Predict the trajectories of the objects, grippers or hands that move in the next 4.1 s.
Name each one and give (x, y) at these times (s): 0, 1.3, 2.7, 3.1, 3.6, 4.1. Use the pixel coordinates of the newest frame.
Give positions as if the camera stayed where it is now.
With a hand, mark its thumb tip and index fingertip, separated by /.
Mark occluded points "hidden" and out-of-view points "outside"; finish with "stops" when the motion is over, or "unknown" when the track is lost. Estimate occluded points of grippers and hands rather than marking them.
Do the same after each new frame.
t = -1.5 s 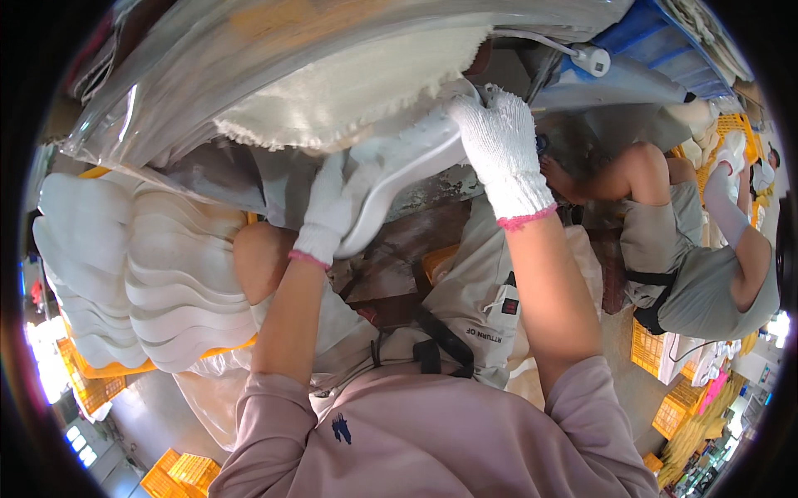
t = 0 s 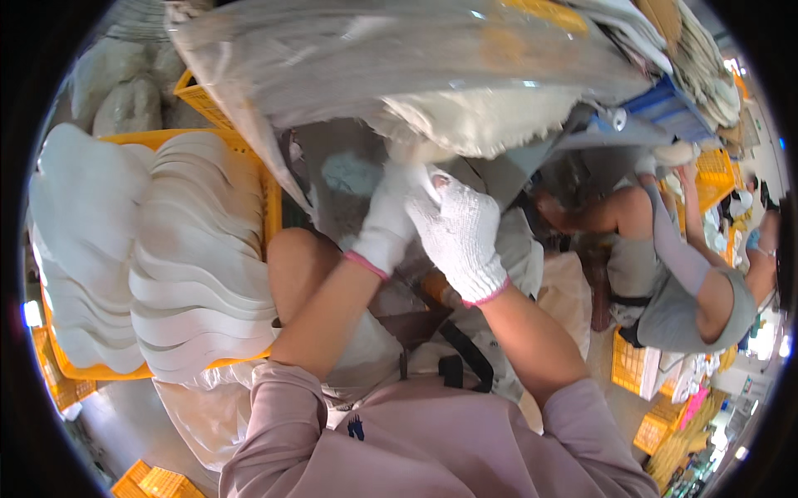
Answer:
white shoe sole: (426, 184) (420, 185) (441, 208) (470, 231) hidden hidden
left hand: (410, 161)/(428, 162) (394, 156)/(418, 156) (388, 150)/(451, 148) (425, 167)/(463, 166) (284, 297)/(276, 279) (172, 270)/(146, 258)
right hand: (414, 201)/(428, 194) (408, 212)/(424, 181) (456, 264)/(462, 253) (452, 297)/(453, 267) (554, 352)/(567, 341) (281, 304)/(236, 275)

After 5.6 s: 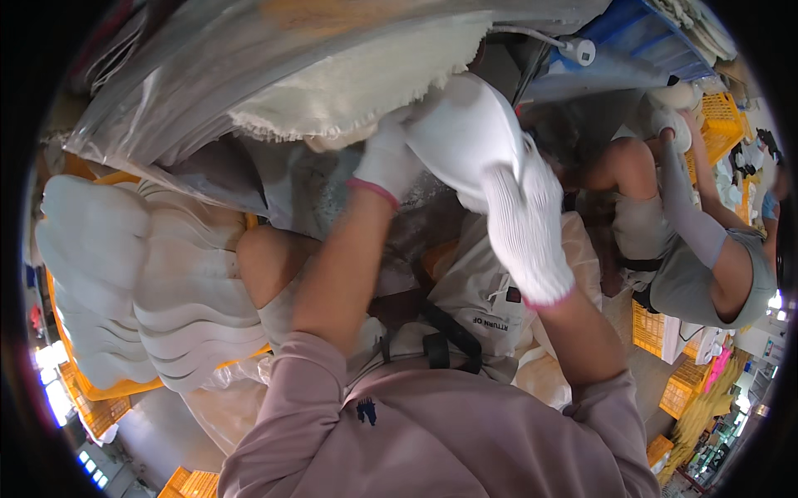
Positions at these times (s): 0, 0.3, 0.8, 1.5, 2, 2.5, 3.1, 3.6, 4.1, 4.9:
white shoe sole: (464, 134) (398, 150) (484, 127) (458, 166) (380, 164) (421, 216) (400, 199) (377, 168) (404, 202) (427, 215)
left hand: (410, 105)/(425, 102) (360, 173)/(352, 158) (445, 101)/(446, 107) (445, 128)/(444, 131) (348, 130)/(373, 118) (357, 135)/(401, 133) (345, 144)/(396, 119) (364, 132)/(389, 123) (360, 145)/(370, 143) (417, 147)/(401, 140)
right hand: (484, 174)/(497, 153) (448, 107)/(450, 110) (491, 162)/(526, 113) (453, 187)/(451, 135) (397, 209)/(386, 188) (369, 213)/(376, 186) (396, 264)/(404, 218) (365, 201)/(374, 163) (346, 187)/(362, 162) (375, 204)/(382, 196)

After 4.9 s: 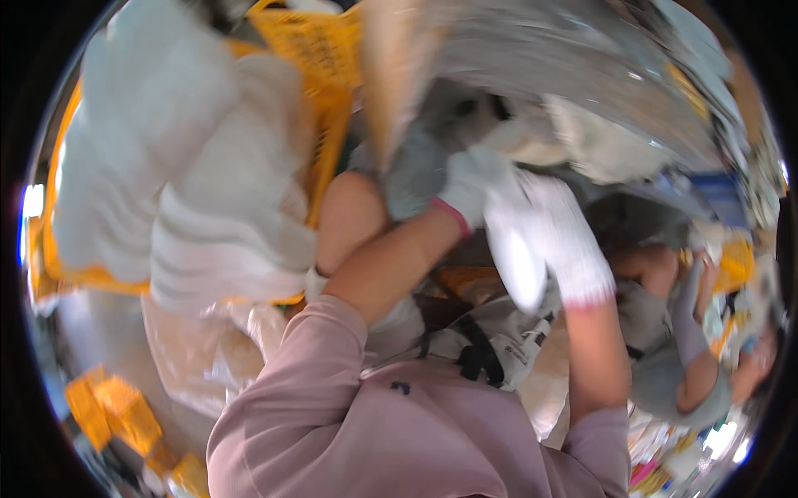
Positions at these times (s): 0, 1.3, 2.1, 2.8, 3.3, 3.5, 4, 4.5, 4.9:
white shoe sole: hidden (261, 261) (587, 260) (565, 202) (502, 189) (550, 227) (502, 196) (509, 205) (497, 226)
left hand: (520, 181)/(504, 166) (290, 273)/(243, 231) (559, 200)/(565, 199) (541, 171)/(543, 179) (511, 187)/(496, 175) (555, 193)/(548, 182) (482, 142)/(508, 146) (494, 152)/(506, 156) (485, 148)/(518, 161)
right hand: (500, 217)/(501, 212) (310, 283)/(258, 267) (582, 319)/(598, 298) (571, 241)/(595, 217) (577, 156)/(566, 163) (571, 204)/(578, 180) (501, 229)/(509, 206) (481, 208)/(495, 183) (483, 248)/(491, 220)

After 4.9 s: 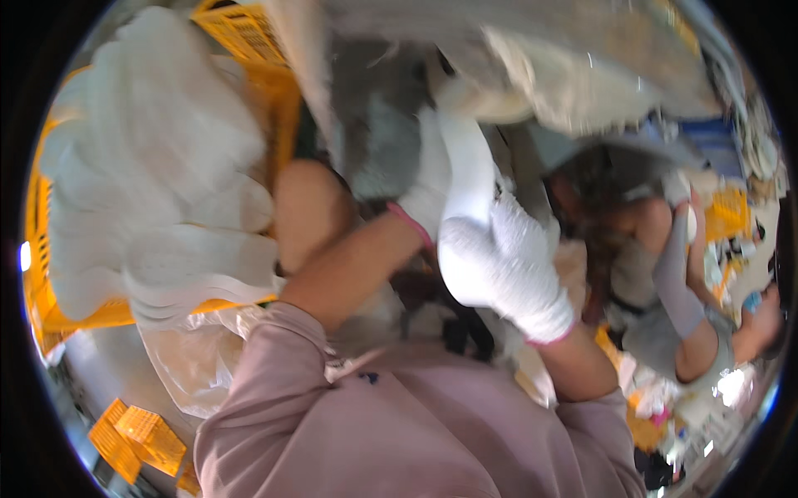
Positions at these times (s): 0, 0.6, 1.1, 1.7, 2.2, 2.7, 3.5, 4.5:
white shoe sole: (468, 193) (465, 158) (462, 141) (476, 226) (460, 175) (462, 165) (496, 228) hidden
white shoe sole: hidden hidden hidden hidden hidden hidden (230, 117) (166, 193)
left hand: (447, 110)/(486, 120) (436, 104)/(469, 109) (440, 113)/(448, 109) (424, 117)/(458, 122) (447, 150)/(436, 125) (451, 106)/(456, 104) (441, 146)/(459, 151) (212, 245)/(201, 230)
right hand: (451, 221)/(459, 188) (449, 183)/(472, 154) (439, 161)/(464, 138) (461, 214)/(464, 162) (434, 173)/(456, 141) (463, 239)/(466, 208) (534, 303)/(534, 263) (385, 318)/(391, 251)

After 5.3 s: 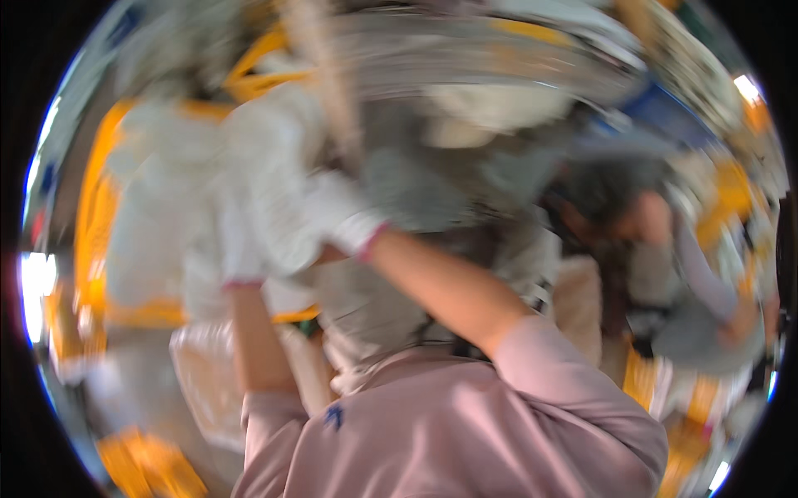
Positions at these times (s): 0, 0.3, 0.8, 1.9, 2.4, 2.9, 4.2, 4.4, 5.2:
white shoe sole: (277, 174) (266, 237) (425, 292) (529, 167) (519, 204) (522, 150) (467, 174) (466, 167) (475, 213)
left hand: (229, 184)/(244, 168) (244, 198)/(245, 184) (285, 200)/(280, 184) (493, 146)/(497, 145) (516, 171)/(510, 163) (487, 133)/(487, 139) (447, 142)/(471, 142) (461, 154)/(458, 150) (431, 156)/(479, 163)
right hand: (293, 216)/(300, 208) (287, 253)/(291, 246) (450, 303)/(454, 289) (550, 182)/(547, 173) (528, 176)/(534, 165) (549, 160)/(563, 145) (473, 190)/(477, 176) (461, 175)/(472, 173) (475, 276)/(491, 252)

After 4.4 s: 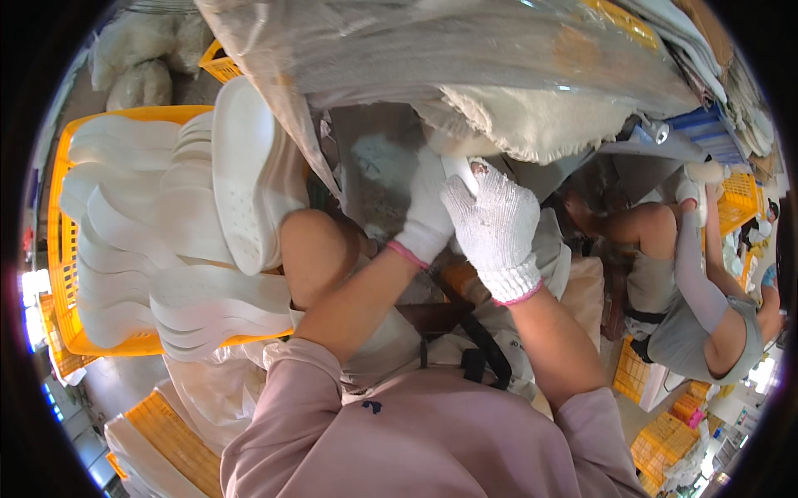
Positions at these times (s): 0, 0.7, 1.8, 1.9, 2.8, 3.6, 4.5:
white shoe sole: (461, 172) (469, 230) (460, 210) (461, 212) (485, 216) hidden hidden
white shoe sole: (242, 172) (242, 172) (242, 172) (242, 172) (242, 172) (240, 174) (519, 269)
left hand: (455, 153)/(452, 147) (418, 156)/(478, 162) (443, 155)/(462, 158) (433, 151)/(458, 154) (434, 164)/(508, 179) (266, 218)/(225, 173) (502, 226)/(511, 224)
right hand: (454, 188)/(468, 183) (466, 312)/(486, 284) (450, 264)/(448, 221) (457, 266)/(456, 224) (477, 302)/(486, 280) (535, 341)/(539, 320) (554, 338)/(566, 317)

